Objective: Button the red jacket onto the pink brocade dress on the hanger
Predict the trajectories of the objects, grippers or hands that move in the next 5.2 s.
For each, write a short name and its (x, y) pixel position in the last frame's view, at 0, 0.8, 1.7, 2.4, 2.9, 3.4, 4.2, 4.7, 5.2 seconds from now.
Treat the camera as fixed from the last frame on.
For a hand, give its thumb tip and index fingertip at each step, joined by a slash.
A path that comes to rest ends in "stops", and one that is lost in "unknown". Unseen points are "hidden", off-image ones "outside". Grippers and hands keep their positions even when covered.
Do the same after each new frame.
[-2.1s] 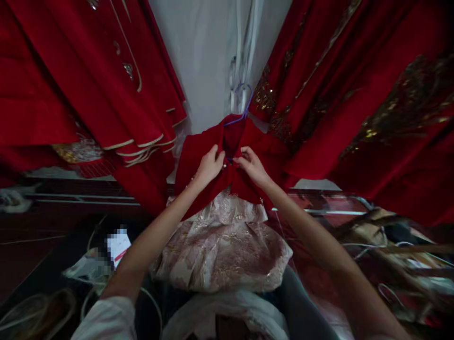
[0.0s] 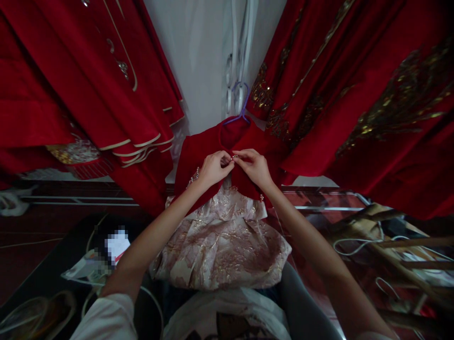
left hand: (233, 163)/(233, 162) (211, 172)/(218, 163) (209, 181)/(206, 174) (206, 174)/(205, 168) (208, 173)/(207, 168) (208, 170)/(207, 167) (207, 196)/(207, 190) (213, 199)/(216, 189) (213, 199)/(215, 195)
right hand: (236, 158)/(234, 152) (241, 193)/(232, 169) (214, 181)/(220, 172) (211, 174)/(213, 168) (213, 173)/(213, 168) (210, 168)/(210, 164) (226, 189)/(222, 187) (240, 190)/(238, 180) (239, 190)/(240, 188)

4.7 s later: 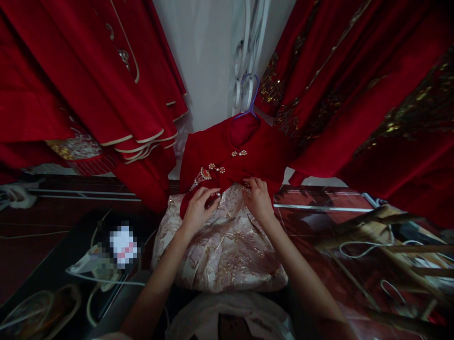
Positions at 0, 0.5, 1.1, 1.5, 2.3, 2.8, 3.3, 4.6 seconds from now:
left hand: (218, 199)/(221, 189) (219, 199)/(220, 195) (217, 198)/(216, 194) (216, 199)/(217, 195) (216, 195)/(216, 193) (220, 194)/(218, 195) (221, 197)/(220, 195) (216, 168)/(217, 167)
right hand: (247, 190)/(244, 180) (246, 190)/(246, 188) (220, 195)/(221, 192) (222, 196)/(220, 192) (244, 184)/(238, 180) (240, 187)/(235, 184) stops

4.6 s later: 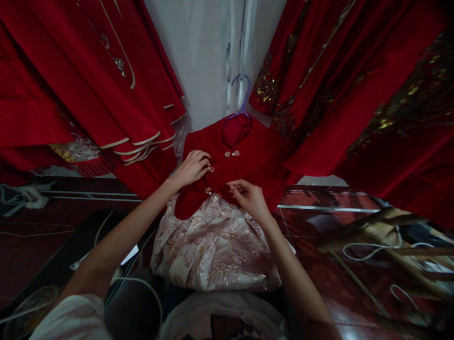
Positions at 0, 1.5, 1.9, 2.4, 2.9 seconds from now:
red jacket with floral clasps: (232, 167) (233, 163) (234, 141) (233, 143) (246, 154)
pink brocade dress: (220, 236) (220, 236) (220, 236) (220, 236) (221, 225)
purple wire hanger: (241, 112) (241, 112) (241, 112) (241, 112) (236, 125)
left hand: (209, 169)/(211, 168) (216, 154)/(212, 156) (213, 139)/(212, 136) (201, 140)/(198, 138) (197, 135)/(196, 141)
right hand: (232, 188)/(227, 185) (221, 142)/(240, 137) (270, 137)/(276, 136) (259, 134)/(273, 140) (267, 141)/(270, 146)

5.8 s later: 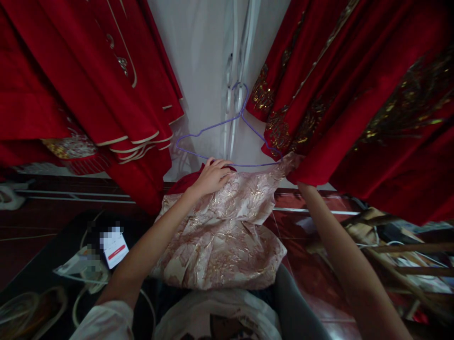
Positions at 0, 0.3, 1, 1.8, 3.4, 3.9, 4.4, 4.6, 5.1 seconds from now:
red jacket with floral clasps: (186, 182) (186, 182) (186, 182) (186, 182) hidden hidden (181, 175) (175, 164) (211, 151)
left hand: (232, 176)/(233, 177) (235, 176)/(234, 178) (186, 151)/(187, 153) (194, 142)/(188, 135) unknown

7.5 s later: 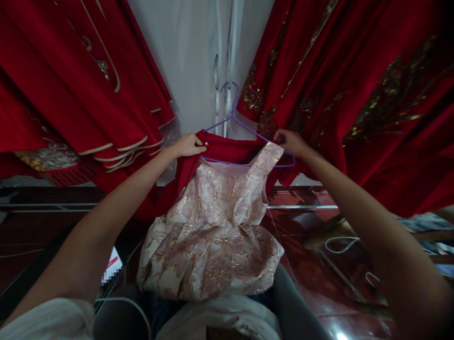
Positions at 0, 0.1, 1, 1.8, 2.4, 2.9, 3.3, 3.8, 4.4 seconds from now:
red jacket with floral clasps: (223, 151) (227, 151) (226, 151) (223, 151) (220, 164) (220, 166) stops
pink brocade dress: (216, 225) (217, 225) (210, 248) stops
purple wire hanger: (233, 129) (235, 128) (231, 127) (228, 120) stops
left hand: (205, 149)/(197, 154) (206, 150)/(201, 155) (203, 152)/(201, 154) (210, 156)/(210, 163) (220, 170)/(215, 165) (219, 165)/(212, 162) (221, 169)/(219, 165) (223, 168)/(223, 166) (225, 169)/(226, 170)
right hand: (274, 146)/(273, 142) (288, 145)/(285, 138) (273, 147)/(279, 135) (254, 162)/(253, 155) (227, 172)/(230, 159) (226, 174)/(224, 161) (225, 171)/(223, 160) (227, 165)/(225, 159) (227, 168)/(225, 158)

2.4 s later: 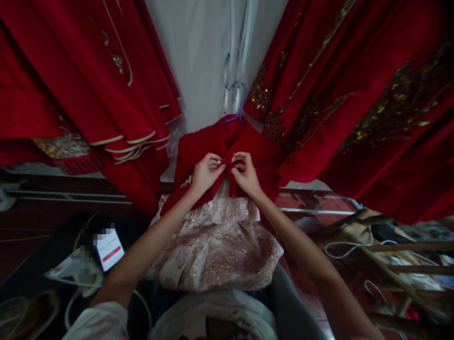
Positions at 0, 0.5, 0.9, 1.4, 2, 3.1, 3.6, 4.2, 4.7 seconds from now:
red jacket with floral clasps: (226, 161) (225, 163) (227, 163) (227, 164) (228, 165) (231, 158) (227, 167) stops
left hand: (225, 166)/(221, 161) (224, 161)/(218, 159) (226, 166)/(224, 161) (228, 165)/(228, 163) (230, 166)/(231, 167) (196, 182)/(195, 183) (207, 183)/(203, 173) (205, 171)/(205, 168) (204, 173)/(203, 170)
right hand: (232, 169)/(235, 156) (231, 171)/(230, 158) (230, 167)/(229, 157) (233, 162)/(231, 156) (232, 165)/(230, 155) (287, 176)/(282, 174) (236, 178)/(230, 172) (213, 174)/(212, 168) (208, 171)/(209, 165)

